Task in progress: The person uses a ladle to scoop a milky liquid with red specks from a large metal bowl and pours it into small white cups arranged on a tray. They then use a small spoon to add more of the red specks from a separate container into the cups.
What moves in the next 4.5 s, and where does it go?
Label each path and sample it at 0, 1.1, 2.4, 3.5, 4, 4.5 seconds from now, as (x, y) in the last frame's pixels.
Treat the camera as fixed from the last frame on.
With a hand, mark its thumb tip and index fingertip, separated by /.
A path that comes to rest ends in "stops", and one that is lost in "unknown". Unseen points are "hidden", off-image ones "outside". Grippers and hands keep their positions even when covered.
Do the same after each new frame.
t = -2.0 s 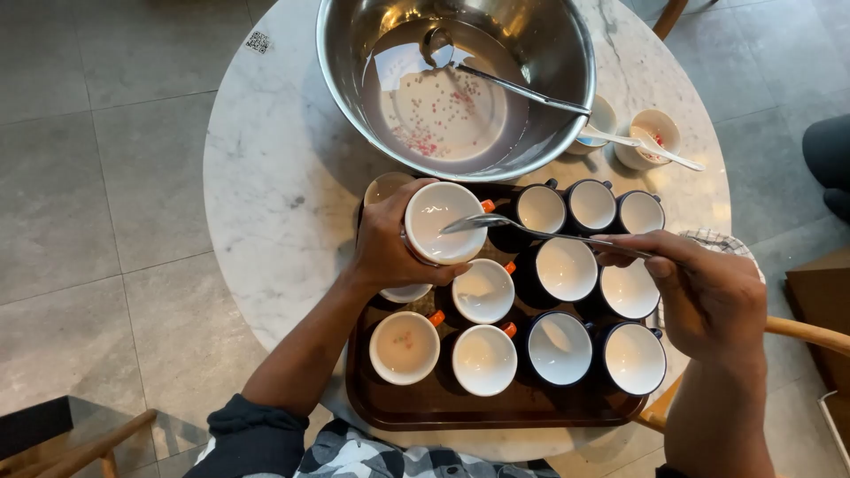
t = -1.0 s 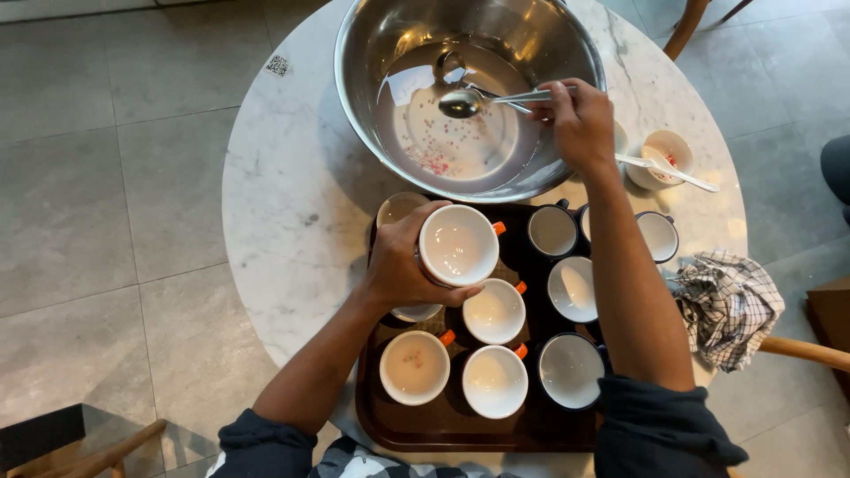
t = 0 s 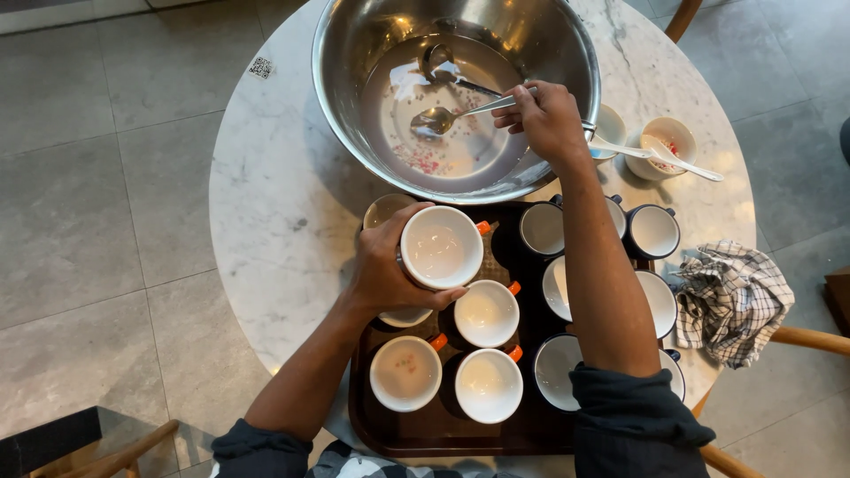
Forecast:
long metal spoon: (475, 110) (465, 112) (543, 234) (547, 264) (542, 253) (501, 108)
right hand: (517, 87)/(506, 101) (516, 85)/(502, 102) (639, 211)/(605, 215) (636, 281)/(610, 260) (638, 260)/(608, 244) (571, 93)/(548, 98)

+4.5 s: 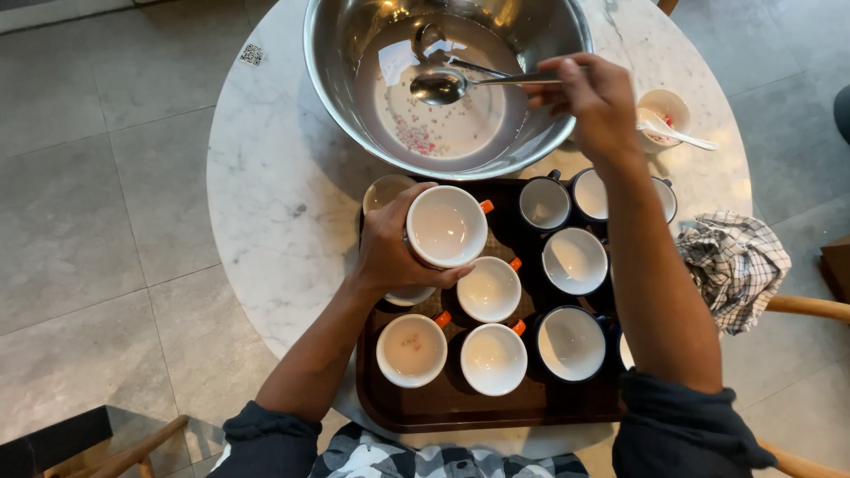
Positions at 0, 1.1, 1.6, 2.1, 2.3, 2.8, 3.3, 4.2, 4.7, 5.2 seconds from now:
white cup with orange handle: (446, 227) (436, 220) (434, 219) (433, 218) (432, 216) (430, 217) (437, 226) (445, 234) stops
long metal spoon: (494, 81) (469, 80) (461, 92) (454, 78) (459, 68) (490, 56) (533, 159) (527, 221) (530, 227) (532, 234)
left hand: (470, 265)/(432, 187) (461, 258)/(419, 181) (460, 257)/(418, 181) (460, 258)/(417, 179) (458, 254)/(415, 179) (455, 253)/(415, 180) (464, 264)/(425, 188) (469, 273)/(433, 195) stops
right hand: (563, 62)/(541, 69) (515, 58)/(500, 70) (506, 65)/(496, 81) (514, 52)/(494, 70) (522, 46)/(499, 62) (570, 28)/(544, 44) (633, 124)/(597, 130) (617, 191)/(586, 201) (618, 216)/(587, 209) (613, 242)/(588, 223)

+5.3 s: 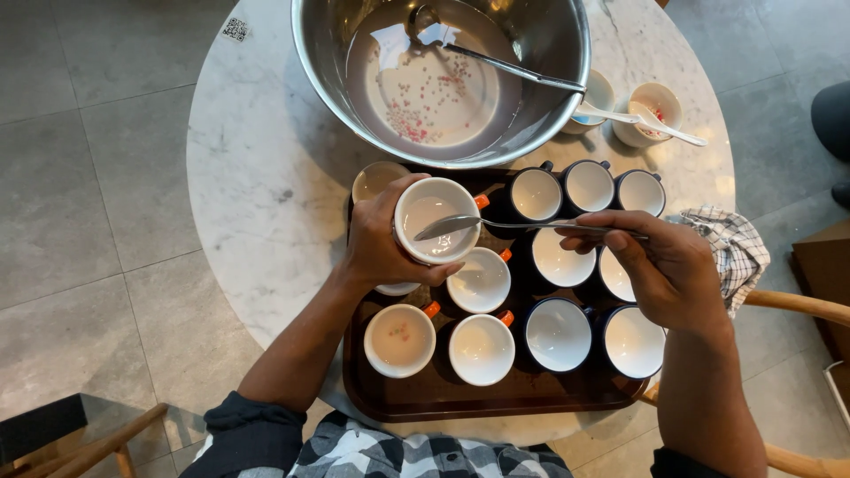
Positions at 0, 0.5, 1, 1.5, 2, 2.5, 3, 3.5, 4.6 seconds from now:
white cup with orange handle: (437, 220) (436, 219) (434, 213) (432, 209) (432, 210) (389, 181) (358, 167) (355, 168) (402, 194)
long metal spoon: (531, 224) (536, 155) (469, 67) (463, 74) (455, 84) (452, 93) (451, 97) (445, 101) (469, 62)
left hand: (461, 258)/(426, 181) (459, 258)/(425, 177) (458, 255)/(419, 172) (456, 248)/(416, 170) (457, 249)/(418, 171) (421, 219)/(368, 142) (394, 200)/(332, 130) (390, 201)/(331, 131) (431, 234)/(384, 155)
right hand: (610, 237)/(585, 217) (653, 142)/(617, 136) (516, 46)/(498, 54) (506, 51)/(490, 63) (495, 59)/(485, 73) (492, 64)/(483, 83) (493, 67)/(483, 87) (491, 67)/(477, 88) (546, 26)/(522, 42)

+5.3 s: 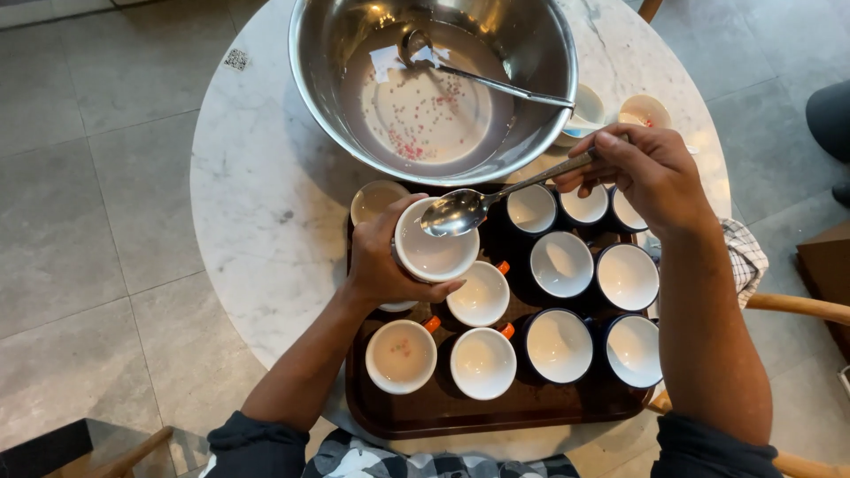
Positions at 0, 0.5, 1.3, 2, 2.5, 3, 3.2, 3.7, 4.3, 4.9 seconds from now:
long metal spoon: (523, 185) (525, 209) (534, 244) (537, 217) (457, 95) (448, 78) (447, 83) (442, 99) (445, 103) (444, 114)
right hand: (600, 138)/(571, 152) (609, 177)/(582, 183) (615, 264)/(594, 236) (631, 222)/(611, 203) (505, 85)/(489, 86) (490, 63)/(475, 68) (490, 68)/(475, 74) (484, 77)/(471, 88) (486, 74)/(480, 87) (486, 86)/(478, 95)

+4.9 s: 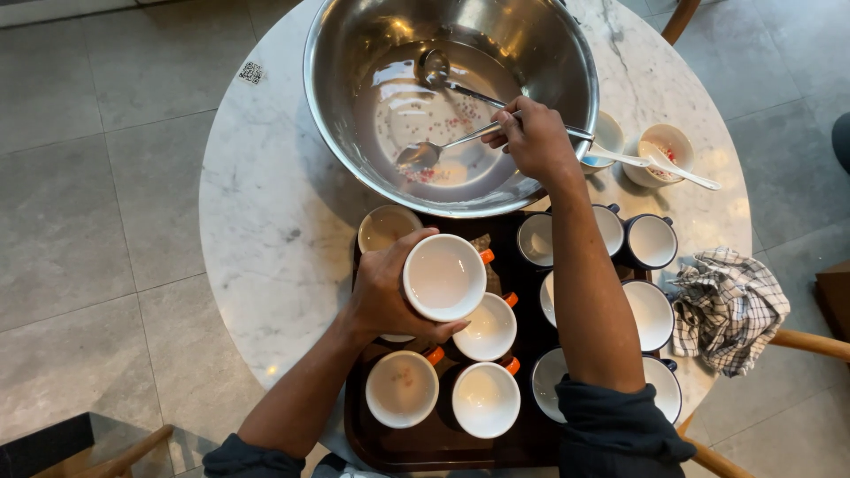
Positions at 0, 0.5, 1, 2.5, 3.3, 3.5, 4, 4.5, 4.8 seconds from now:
long metal spoon: (458, 141) (452, 146) (445, 147) (520, 161) (538, 249) (540, 257) (534, 284) (546, 278) (547, 272)
left hand: (463, 322)/(437, 231) (462, 322)/(434, 229) (462, 321)/(435, 228) (459, 308)/(419, 228) (459, 315)/(424, 235) (460, 312)/(422, 236) (461, 313)/(420, 234) stops
right hand: (503, 114)/(495, 123) (498, 117)/(486, 130) (494, 117)/(479, 129) (608, 128)/(588, 139) (626, 230)/(604, 233) (629, 256)/(611, 247) (620, 305)/(599, 287) (640, 297)/(625, 280) (639, 286)/(622, 270)

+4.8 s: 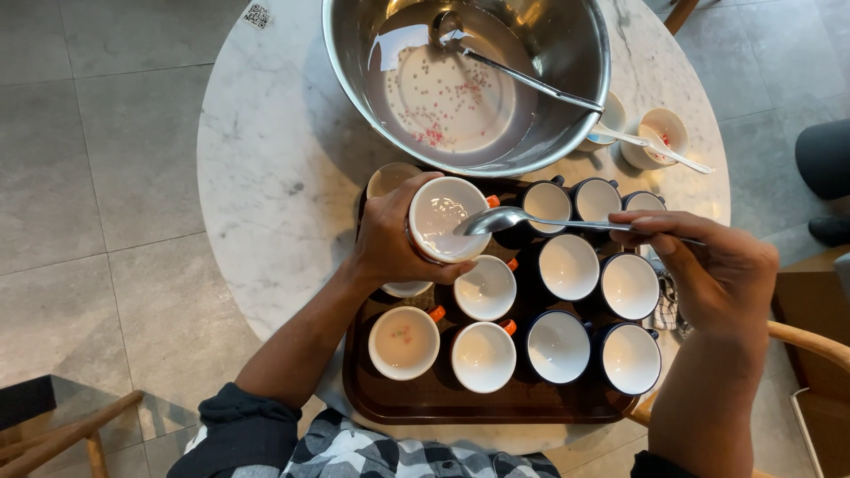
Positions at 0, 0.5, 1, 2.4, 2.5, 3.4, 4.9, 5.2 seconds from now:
long metal spoon: (564, 224) (573, 105) (505, 85) (482, 110) (480, 110) (470, 113) (558, 184) (565, 188)
right hand: (654, 237)/(638, 223) (649, 97)/(635, 96) (545, 66)/(533, 73) (522, 94)/(515, 90) (519, 95)/(512, 91) (515, 88)/(503, 90) (638, 151)/(619, 158) (645, 162)/(629, 165)

